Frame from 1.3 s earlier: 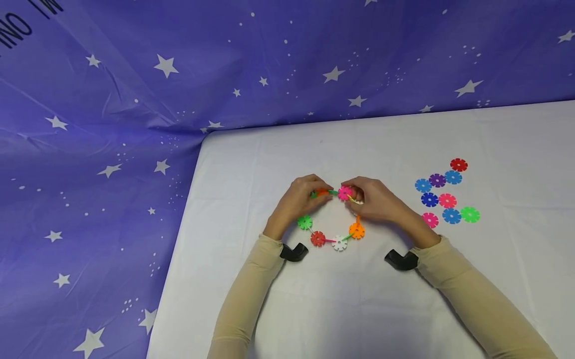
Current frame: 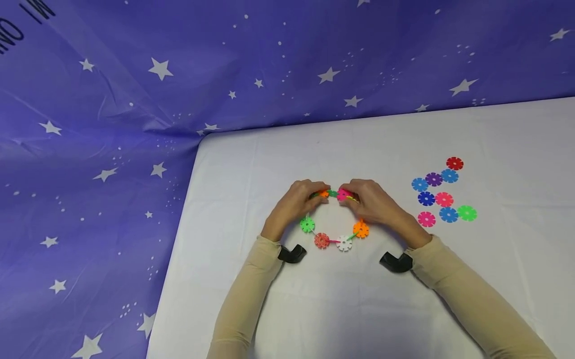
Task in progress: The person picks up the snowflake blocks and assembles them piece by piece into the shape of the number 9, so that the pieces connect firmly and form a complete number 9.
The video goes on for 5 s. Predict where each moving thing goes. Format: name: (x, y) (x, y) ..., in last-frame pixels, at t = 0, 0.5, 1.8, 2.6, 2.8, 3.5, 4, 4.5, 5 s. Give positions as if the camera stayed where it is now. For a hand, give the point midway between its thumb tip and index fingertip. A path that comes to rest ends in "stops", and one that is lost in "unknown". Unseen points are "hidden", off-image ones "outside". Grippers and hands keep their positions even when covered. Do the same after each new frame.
multicolored snowflake block ring: (334, 217) (335, 218) (337, 216) (333, 218) (335, 215) (340, 216) (343, 217) stops
light blue snowflake block: (420, 184) (420, 184) (420, 184) (420, 184) (420, 184) (421, 185) (388, 189) (373, 195) (373, 195)
left hand: (329, 195) (331, 198) (322, 193) (324, 191) (329, 190) (349, 195) (357, 197) (362, 202) (362, 202)
right hand: (339, 198) (338, 198) (353, 198) (361, 225) (370, 219) (425, 186) (396, 189) (378, 196) (375, 198)

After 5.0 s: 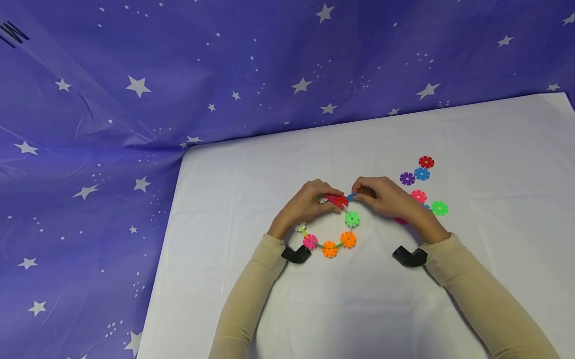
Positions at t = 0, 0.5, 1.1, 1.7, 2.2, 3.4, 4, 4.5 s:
purple snowflake block: (407, 178) (407, 178) (407, 178) (406, 178) (369, 193) (363, 198) stops
left hand: (341, 204) (342, 204) (337, 200) (350, 198) (351, 200) (351, 200) (347, 201) (361, 197)
right hand: (353, 199) (350, 198) (406, 177) (403, 177) (371, 191) (363, 195) (394, 185) (396, 199)

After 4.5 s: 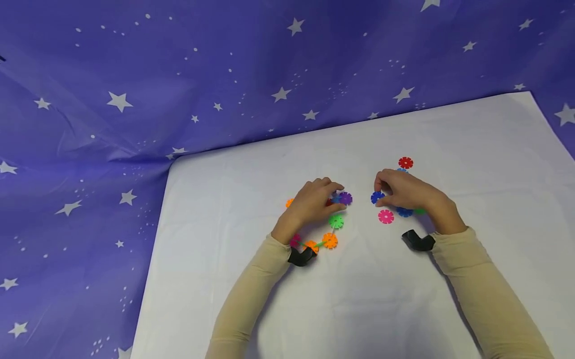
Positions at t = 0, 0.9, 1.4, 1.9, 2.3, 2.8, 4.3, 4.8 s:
dark blue snowflake block: (377, 197) (359, 196) (354, 196) stops
light blue snowflake block: (402, 172) (402, 172) (402, 172) (402, 172) (402, 172) (402, 172) (369, 194) (362, 197)
right hand: (377, 199) (362, 199) (356, 200) (355, 201) (381, 185) (407, 177) (369, 190) (363, 194)

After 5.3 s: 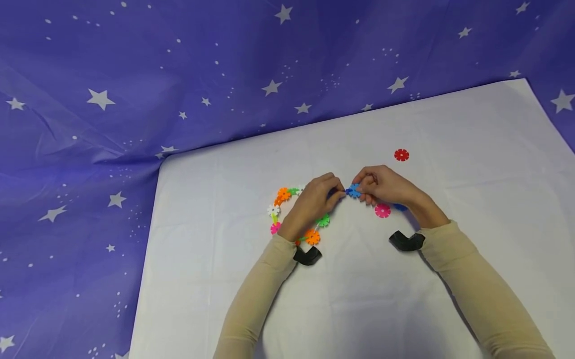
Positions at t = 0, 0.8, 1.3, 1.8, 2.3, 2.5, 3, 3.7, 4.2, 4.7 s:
coral pink snowflake block: (391, 193) (391, 193) (391, 193) (391, 193) (391, 193) (391, 193) (384, 194) (386, 193) (393, 180) (368, 195)
left hand: (345, 195) (323, 199) (323, 199) (323, 199) (323, 197) (328, 198) (353, 194) stops
right hand: (356, 189) (355, 192) (353, 192) (355, 192) (385, 178) (392, 191) (386, 195) (386, 194) (395, 185) (373, 198)

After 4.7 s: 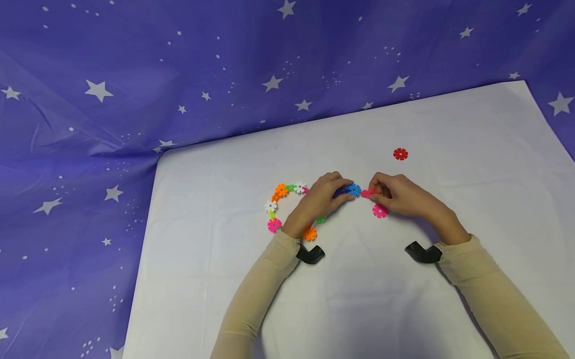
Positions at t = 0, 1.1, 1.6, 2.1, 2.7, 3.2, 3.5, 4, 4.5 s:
right hand: (372, 197) (371, 196) (369, 194) (366, 199) (365, 200) (364, 199) (366, 195) (405, 154) (404, 157)

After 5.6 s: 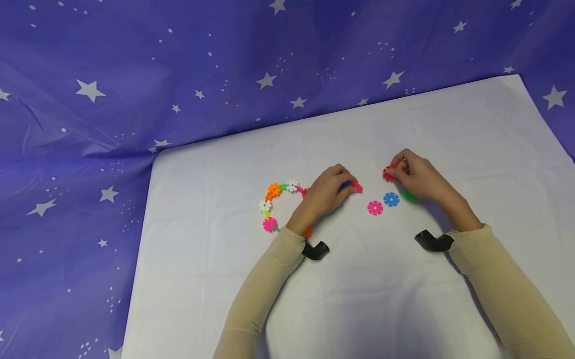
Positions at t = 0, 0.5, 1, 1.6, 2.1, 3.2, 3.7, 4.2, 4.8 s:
multicolored snowflake block ring: (291, 209) (292, 209) (292, 210) (291, 209) (290, 209) (287, 208) (285, 203) (284, 194) (282, 191)
red snowflake block: (389, 174) (368, 191) (368, 190) (366, 192) (365, 191) (360, 197) (356, 198) (354, 197) (352, 194)
left hand: (356, 187) (356, 186) (355, 186) (354, 188) (354, 189) (339, 186) (339, 186) (336, 182) (314, 183)
right hand: (390, 170) (370, 190) (372, 189) (368, 191) (366, 191) (361, 199) (357, 202) (354, 201) (353, 199)

